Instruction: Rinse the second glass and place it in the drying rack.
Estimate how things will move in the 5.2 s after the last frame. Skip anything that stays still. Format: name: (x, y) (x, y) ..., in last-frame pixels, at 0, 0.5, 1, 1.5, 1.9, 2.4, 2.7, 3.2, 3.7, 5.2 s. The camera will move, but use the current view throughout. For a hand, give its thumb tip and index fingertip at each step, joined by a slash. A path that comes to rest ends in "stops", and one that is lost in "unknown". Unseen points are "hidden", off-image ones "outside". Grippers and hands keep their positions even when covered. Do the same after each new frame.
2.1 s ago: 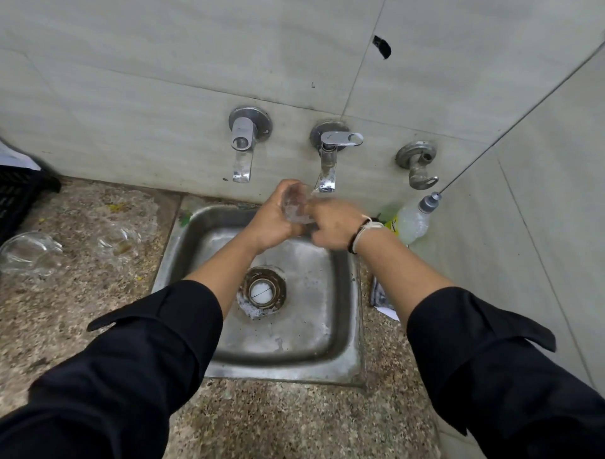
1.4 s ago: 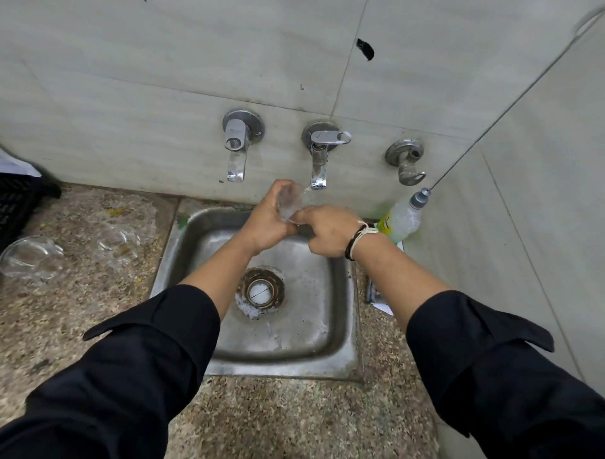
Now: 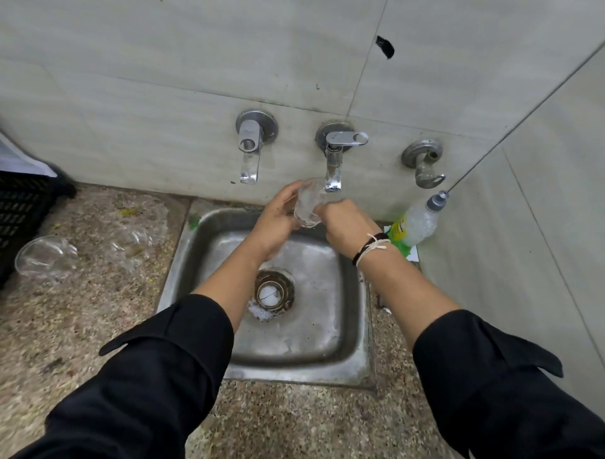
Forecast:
small clear glass cup: (310, 203) (325, 206) (312, 201) (308, 206) (304, 199) (306, 205) (303, 207) (309, 220) (309, 201) (311, 214)
left hand: (305, 221)/(308, 187) (315, 202)/(320, 206) unknown
right hand: (330, 223)/(318, 216) (321, 231)/(321, 225) (303, 229)/(301, 227) (302, 235)/(301, 231) (317, 217)/(308, 211) (296, 239)/(294, 235) (300, 242)/(296, 239) (325, 237)/(314, 233) (298, 241)/(297, 230) (313, 194)/(319, 191)

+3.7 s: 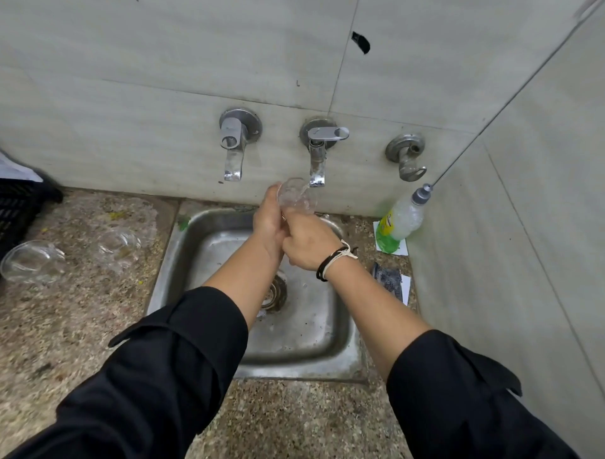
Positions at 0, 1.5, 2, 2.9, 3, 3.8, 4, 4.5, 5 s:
small clear glass cup: (296, 197) (297, 209) (307, 214) (304, 212) (299, 216) (288, 220) (291, 201) (302, 207) (312, 206)
left hand: (284, 186)/(294, 198) (278, 197)/(289, 209) (314, 194)/(309, 197) (292, 184)/(288, 200) (284, 189)/(291, 213) (287, 189)/(276, 209) (283, 171)/(287, 184) (293, 195)/(299, 204) (298, 197)/(313, 201)
right hand: (285, 236)/(284, 225) (299, 189)/(305, 187) (305, 201)/(290, 214) (308, 193)/(301, 200) (309, 191)/(309, 199) (279, 232)/(285, 209) (276, 200)/(277, 203) (298, 195)/(291, 195) (309, 196)/(302, 197)

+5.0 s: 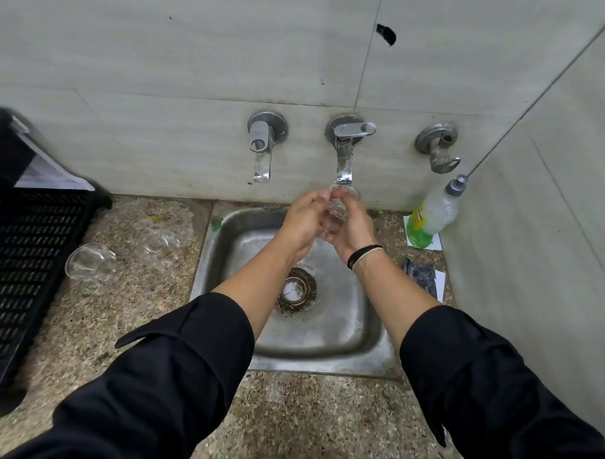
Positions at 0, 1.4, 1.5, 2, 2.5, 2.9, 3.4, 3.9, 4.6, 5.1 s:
small clear glass cup: (339, 203) (324, 220) (324, 218) (323, 216) (328, 208) (323, 207) (321, 215) (324, 217) (333, 218) (335, 209)
left hand: (325, 195)/(340, 199) (322, 194)/(324, 204) (328, 189)/(325, 199) (322, 192)/(324, 197) (325, 209)/(327, 204) (318, 216)/(324, 197) (324, 198)/(331, 196) (312, 186)/(326, 194) (326, 194)/(333, 199) (337, 195)/(339, 198)
right hand: (336, 194)/(329, 194) (332, 196)/(335, 206) (332, 193)/(340, 202) (329, 194)/(322, 195) (340, 199)/(333, 198) (331, 215)/(319, 199) (333, 212)/(328, 206) (334, 213)/(325, 203) (325, 228)/(322, 221) (342, 194)/(323, 197)

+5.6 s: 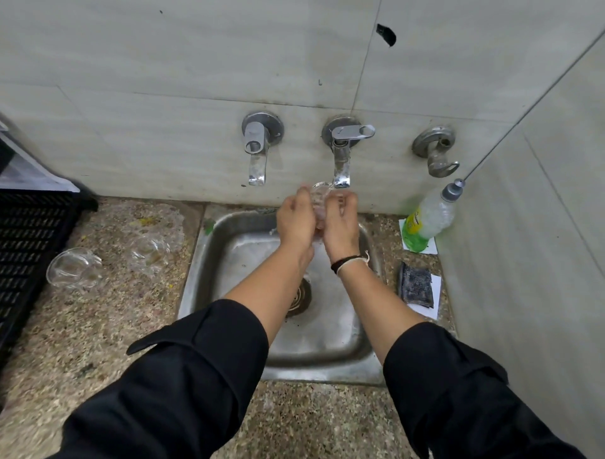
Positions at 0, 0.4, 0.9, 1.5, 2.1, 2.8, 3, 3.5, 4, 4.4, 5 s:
small clear glass cup: (321, 202) (327, 208) (314, 198) (319, 210) (295, 213) (305, 221) (319, 203) (73, 230) outside outside outside
chrome tap lever handle: (353, 133) (353, 133) (353, 133) (354, 132) (388, 131) stops
left hand: (303, 193)/(311, 201) (325, 196)/(318, 191) (308, 188)/(328, 196) (318, 186)/(331, 200) (303, 203)/(298, 200) (333, 264)/(309, 187) (284, 227)/(271, 197) outside outside outside outside
right hand: (327, 196)/(327, 198) (341, 200)/(322, 208) (315, 211)/(325, 197) (340, 135)/(360, 134) (328, 199)/(341, 226) (302, 204)/(325, 210) (331, 178)/(361, 173) (52, 224)/(104, 189) outside outside outside

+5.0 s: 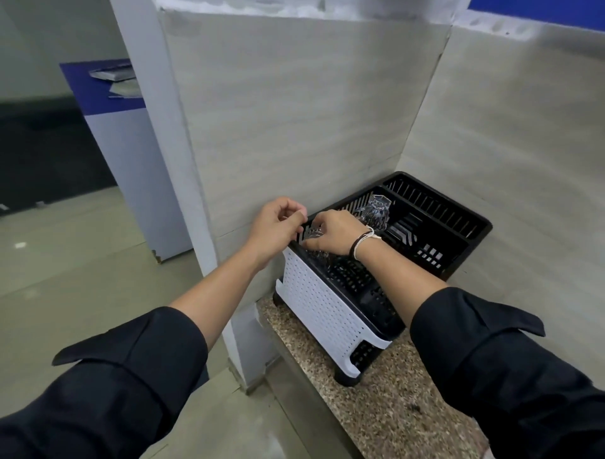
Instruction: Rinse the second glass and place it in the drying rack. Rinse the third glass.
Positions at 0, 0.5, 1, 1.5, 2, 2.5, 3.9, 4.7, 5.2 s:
small clear glass cup: (476, 355) (476, 355) (476, 355) (477, 368) (561, 419) outside outside outside outside
left hand: (302, 214)/(304, 215) (387, 206)/(391, 208) (537, 308)/(541, 312) (489, 339)/(492, 341) (582, 402)/(585, 427) outside outside outside outside
right hand: (301, 242)/(316, 226) (419, 228)/(423, 227) (553, 347)/(559, 345) (490, 364)/(513, 364) outside outside outside outside outside

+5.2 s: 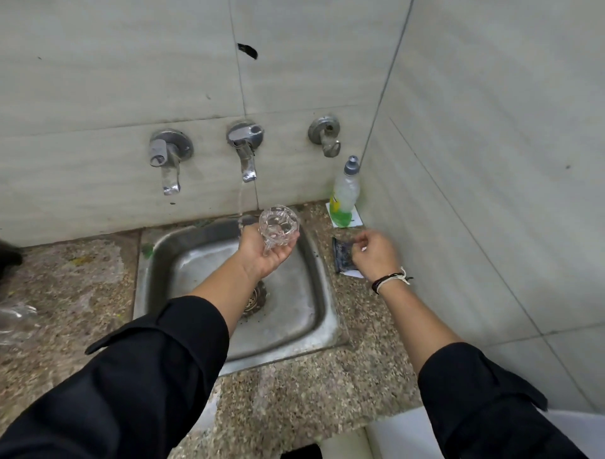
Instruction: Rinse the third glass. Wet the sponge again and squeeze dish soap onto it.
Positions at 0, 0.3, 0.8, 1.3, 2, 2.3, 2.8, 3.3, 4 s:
small clear glass cup: (278, 225) (290, 236) (251, 239) (235, 244) (165, 376) (169, 428) (181, 423) hidden hidden
chrome tap lever handle: (248, 133) (248, 133) (242, 134) (236, 134) (237, 143) stops
left hand: (271, 227)/(289, 222) (284, 238)/(303, 233) (246, 239)/(263, 233) (226, 243)/(245, 237) (136, 369)/(149, 368) (107, 388)/(118, 382) (184, 292)/(189, 295) (320, 230)/(323, 229) (346, 255)/(335, 258)
right hand: (357, 248)/(354, 244) (340, 220)/(354, 208) (244, 153)/(254, 130) (230, 156)/(232, 160) (156, 415)/(161, 353) outside/(158, 402) (205, 369)/(226, 325) (339, 206)/(363, 199) (352, 212)/(363, 207)

